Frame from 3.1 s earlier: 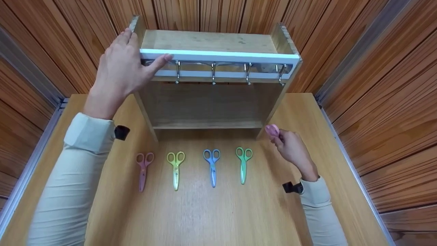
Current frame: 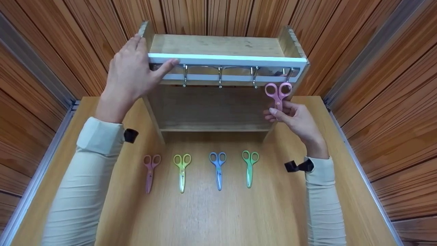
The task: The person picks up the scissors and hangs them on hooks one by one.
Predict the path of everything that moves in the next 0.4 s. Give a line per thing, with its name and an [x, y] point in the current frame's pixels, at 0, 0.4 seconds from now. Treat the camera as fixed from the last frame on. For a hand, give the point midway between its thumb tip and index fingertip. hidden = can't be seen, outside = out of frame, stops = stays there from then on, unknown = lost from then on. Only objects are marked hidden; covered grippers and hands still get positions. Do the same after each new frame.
right hand: [273, 110] [272, 126]

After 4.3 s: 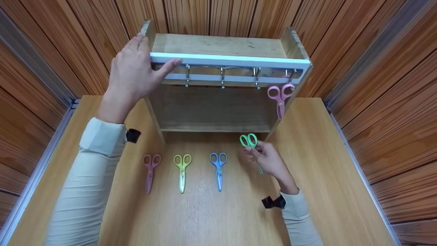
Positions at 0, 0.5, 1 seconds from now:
green scissors: [252, 150] [252, 140] [253, 125]
right hand: [249, 150] [247, 137] [247, 122]

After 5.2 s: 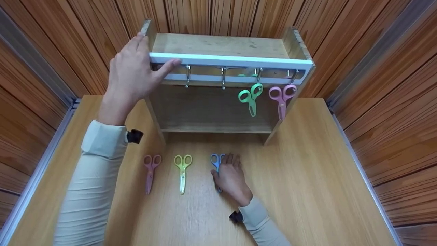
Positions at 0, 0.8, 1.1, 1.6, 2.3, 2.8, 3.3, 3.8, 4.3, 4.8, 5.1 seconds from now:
blue scissors: [218, 167] [219, 163] [221, 161] [225, 153] [223, 140] [219, 128] [217, 109] [218, 102] [219, 102] stops
right hand: [223, 163] [228, 161] [232, 160] [231, 160] [222, 141] [217, 127] [216, 108] [217, 100] [218, 100] [224, 105] [231, 112]

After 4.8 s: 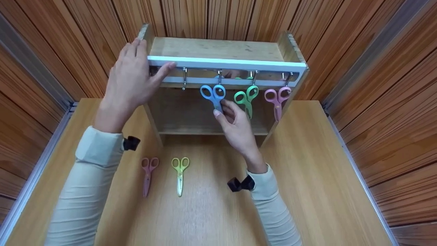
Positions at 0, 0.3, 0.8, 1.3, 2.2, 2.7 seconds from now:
left hand: [161, 52] [161, 59] [173, 105] [178, 144] [185, 165] [184, 168]
right hand: [220, 107] [228, 114] [250, 119] [284, 91] [291, 44] [281, 50]

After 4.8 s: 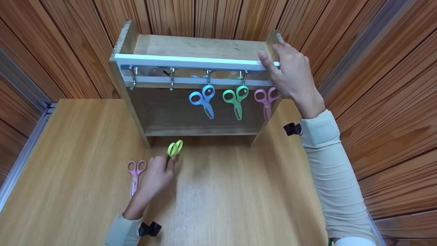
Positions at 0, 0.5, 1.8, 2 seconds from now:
yellow scissors: [173, 153] [175, 142] [166, 103] [166, 102]
left hand: [180, 162] [183, 142] [175, 103] [175, 101]

